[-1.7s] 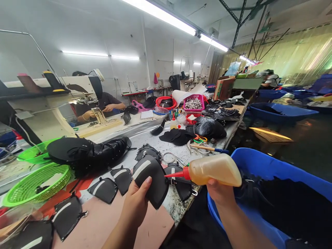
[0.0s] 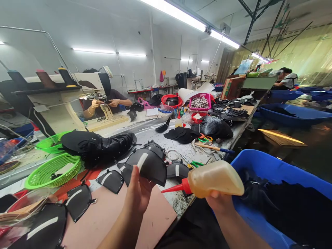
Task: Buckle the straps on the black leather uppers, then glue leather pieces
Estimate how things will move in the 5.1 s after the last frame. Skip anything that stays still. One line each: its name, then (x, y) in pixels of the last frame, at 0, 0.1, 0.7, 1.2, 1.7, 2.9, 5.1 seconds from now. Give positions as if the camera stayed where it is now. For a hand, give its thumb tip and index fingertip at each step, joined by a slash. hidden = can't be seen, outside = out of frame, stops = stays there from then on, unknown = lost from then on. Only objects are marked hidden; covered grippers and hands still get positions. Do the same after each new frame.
glue squeeze bottle with red nozzle: (213, 180) (217, 176) (216, 166) (211, 167) (212, 168) (214, 178) (213, 161)
black leather upper with white stripe: (146, 167) (148, 172) (152, 192) (154, 198) (153, 195) (153, 191) (63, 179)
left hand: (142, 162)/(146, 157) (144, 164)/(149, 161) (156, 180)/(156, 174) (159, 182)/(160, 179) (159, 179)/(158, 175) (155, 174)/(152, 167) (121, 153)/(120, 153)
right hand: (210, 191)/(208, 175) (217, 188)/(213, 171) (215, 176)/(215, 160) (205, 175)/(208, 160) (209, 175)/(209, 167) (207, 187)/(212, 170) (214, 159)/(210, 155)

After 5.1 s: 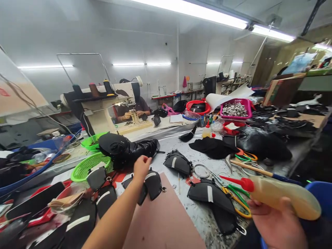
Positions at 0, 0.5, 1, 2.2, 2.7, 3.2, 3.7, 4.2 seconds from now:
glue squeeze bottle with red nozzle: (280, 196) (293, 200) (288, 205) (296, 212) (302, 216) (295, 222) (298, 239) (330, 235)
black leather upper with white stripe: (177, 163) (179, 162) (190, 181) (198, 202) (193, 197) (192, 197) (190, 197) (188, 197)
left hand: (147, 157)/(146, 158) (173, 159)/(174, 160) (187, 183)/(180, 169) (192, 198)/(186, 180) (189, 194)/(179, 173) (188, 191)/(179, 172) (187, 190)/(179, 172) (181, 185)/(180, 178)
right hand: (285, 195)/(270, 184) (295, 200)/(282, 187) (288, 218)/(287, 192) (289, 226)/(277, 200) (297, 229)/(289, 204) (285, 234)/(275, 208) outside/(275, 218) outside/(314, 217)

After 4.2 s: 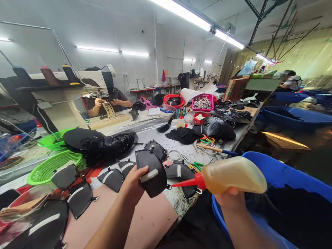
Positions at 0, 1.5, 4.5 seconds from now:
glue squeeze bottle with red nozzle: (231, 176) (216, 171) (224, 164)
black leather upper with white stripe: (152, 173) (155, 198) (33, 192)
left hand: (149, 167)/(151, 162) (160, 182)/(160, 178) (151, 152)/(149, 153)
right hand: (232, 190)/(227, 168) (213, 181)/(212, 167) (219, 162)/(221, 156)

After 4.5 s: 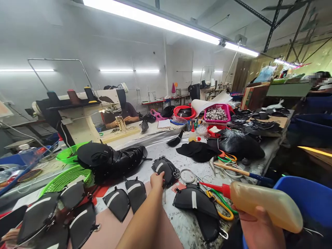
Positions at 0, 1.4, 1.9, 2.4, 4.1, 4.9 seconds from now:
glue squeeze bottle with red nozzle: (262, 204) (281, 231) (278, 224) (279, 224) (283, 242) (242, 211)
black leather upper with white stripe: (164, 169) (168, 209) (170, 216) hidden (156, 205) outside
left hand: (161, 169)/(160, 170) (161, 209)/(161, 194) (163, 216)/(162, 198) unknown
right hand: (255, 201)/(256, 189) outside/(270, 217) (270, 241)/(265, 210) (274, 238)/(267, 214) outside/(260, 221) (237, 230)/(233, 193)

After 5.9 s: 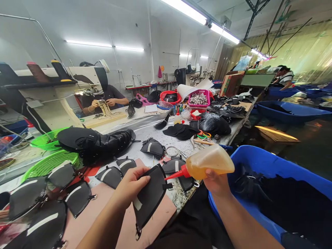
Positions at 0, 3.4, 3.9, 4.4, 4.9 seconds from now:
glue squeeze bottle with red nozzle: (207, 163) (214, 159) (208, 159) (209, 160) (186, 160)
black leather upper with white stripe: (149, 195) (19, 196) stops
black leather upper with white stripe: (153, 147) (151, 149) (150, 151) (151, 173) (164, 181)
left hand: (156, 179)/(156, 174) (149, 149)/(150, 151) (146, 147)/(147, 150) (146, 157)/(143, 164) (158, 174)/(162, 167)
right hand: (206, 169)/(208, 156) (215, 159)/(211, 156) (210, 158)/(204, 156) (213, 158)/(205, 155) (193, 158)/(182, 152)

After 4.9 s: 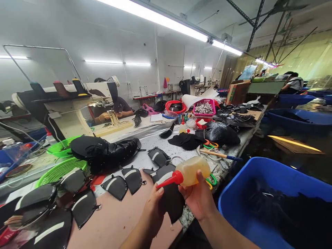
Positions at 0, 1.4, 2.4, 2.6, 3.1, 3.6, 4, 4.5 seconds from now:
glue squeeze bottle with red nozzle: (192, 172) (215, 179) (216, 186) (215, 186) (212, 200) (224, 179) (210, 180) (210, 179)
black leather upper with white stripe: (170, 194) (151, 194) (147, 189) (147, 188) (145, 188) (142, 202) (145, 228) (146, 228)
left hand: (164, 186)/(168, 179) (149, 190)/(149, 179) (146, 185)/(145, 174) (145, 185)/(145, 175) (146, 185)/(145, 175) (146, 186)/(144, 182) (154, 195)/(153, 199) (155, 196)/(154, 199)
right hand: (199, 170)/(188, 164) (213, 187)/(208, 172) (211, 194)/(207, 179) (210, 199)/(206, 183) (207, 219)/(205, 192) (224, 188)/(222, 169) (207, 192)/(207, 171) (206, 190)/(208, 175)

